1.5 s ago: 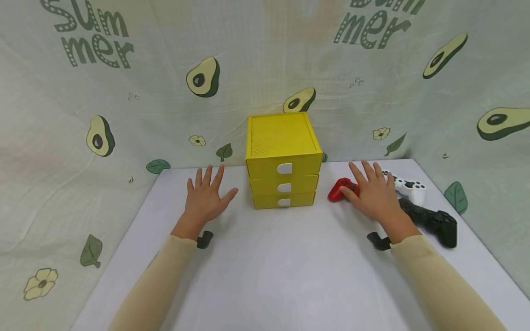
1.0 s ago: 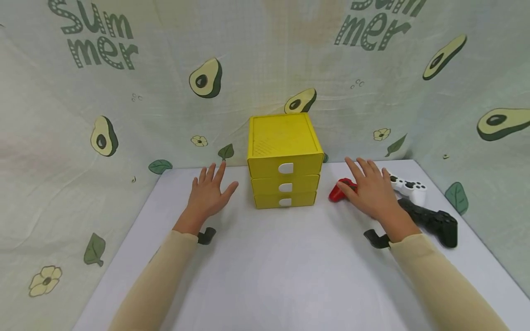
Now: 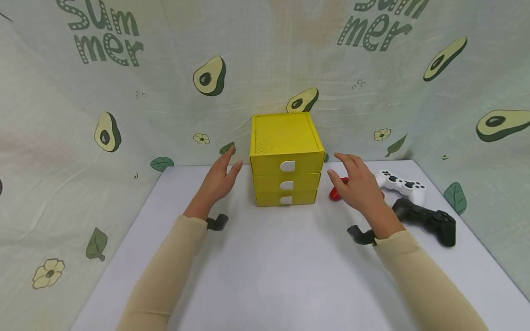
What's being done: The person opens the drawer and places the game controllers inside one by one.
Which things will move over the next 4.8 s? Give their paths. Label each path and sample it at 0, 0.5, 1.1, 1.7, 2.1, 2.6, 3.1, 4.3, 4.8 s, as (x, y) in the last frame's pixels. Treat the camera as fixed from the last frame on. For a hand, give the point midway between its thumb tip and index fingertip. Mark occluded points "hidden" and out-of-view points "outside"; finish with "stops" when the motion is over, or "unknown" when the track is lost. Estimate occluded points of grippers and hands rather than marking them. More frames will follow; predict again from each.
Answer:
left hand: (237, 153) (241, 147) (245, 142) (253, 138) (256, 136) (259, 136) (259, 141) (257, 137) (256, 137)
right hand: (336, 163) (327, 162) (313, 165) (300, 165) (296, 165) (291, 164) (293, 162) stops

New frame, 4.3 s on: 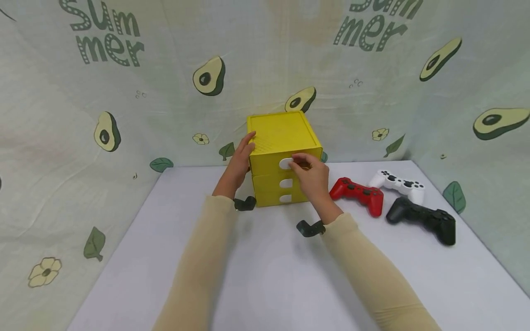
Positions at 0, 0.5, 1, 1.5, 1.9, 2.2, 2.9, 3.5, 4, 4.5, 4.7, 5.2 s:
yellow drawer with white tab handle: (286, 163) (287, 162) (287, 164) (288, 169) (290, 173) (291, 176) (292, 181) stops
right hand: (293, 159) (294, 160) (295, 162) (296, 166) (297, 170) (299, 173) (302, 182) (303, 188) (308, 190) (325, 196) (332, 198) (339, 197)

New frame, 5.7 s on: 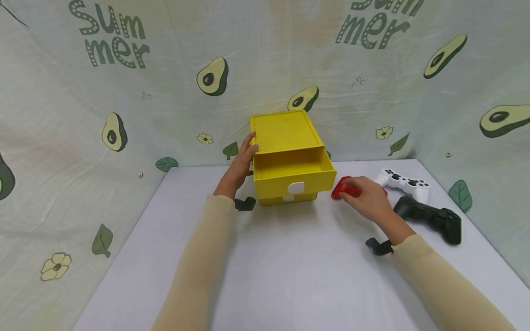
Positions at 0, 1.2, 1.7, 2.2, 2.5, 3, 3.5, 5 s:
red game controller: (358, 190) (360, 189) (359, 189) (360, 189) (361, 188) (359, 184) (362, 176) (362, 142)
right hand: (347, 190) (354, 187) (354, 189) (354, 189) (355, 188) (353, 183) (355, 173) (355, 135)

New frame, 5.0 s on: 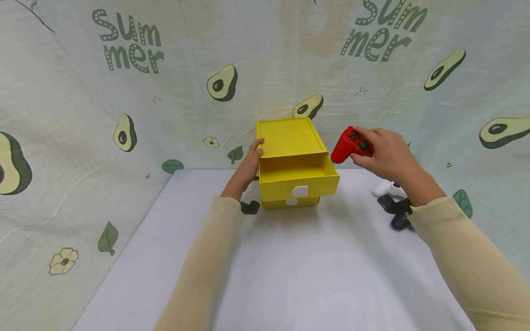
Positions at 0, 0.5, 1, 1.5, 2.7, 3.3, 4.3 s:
red game controller: (366, 146) (354, 142) (338, 144) (323, 146) (301, 157) (300, 162) (297, 168)
right hand: (358, 141) (344, 138) (329, 138) (312, 141) (287, 156) (285, 162) (284, 169)

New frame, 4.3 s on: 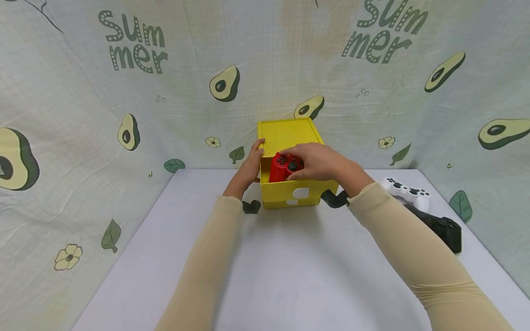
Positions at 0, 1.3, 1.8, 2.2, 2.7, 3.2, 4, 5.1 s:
right hand: (286, 168) (286, 177) (289, 176) (295, 172) (306, 168) (313, 173) (314, 190) (304, 195)

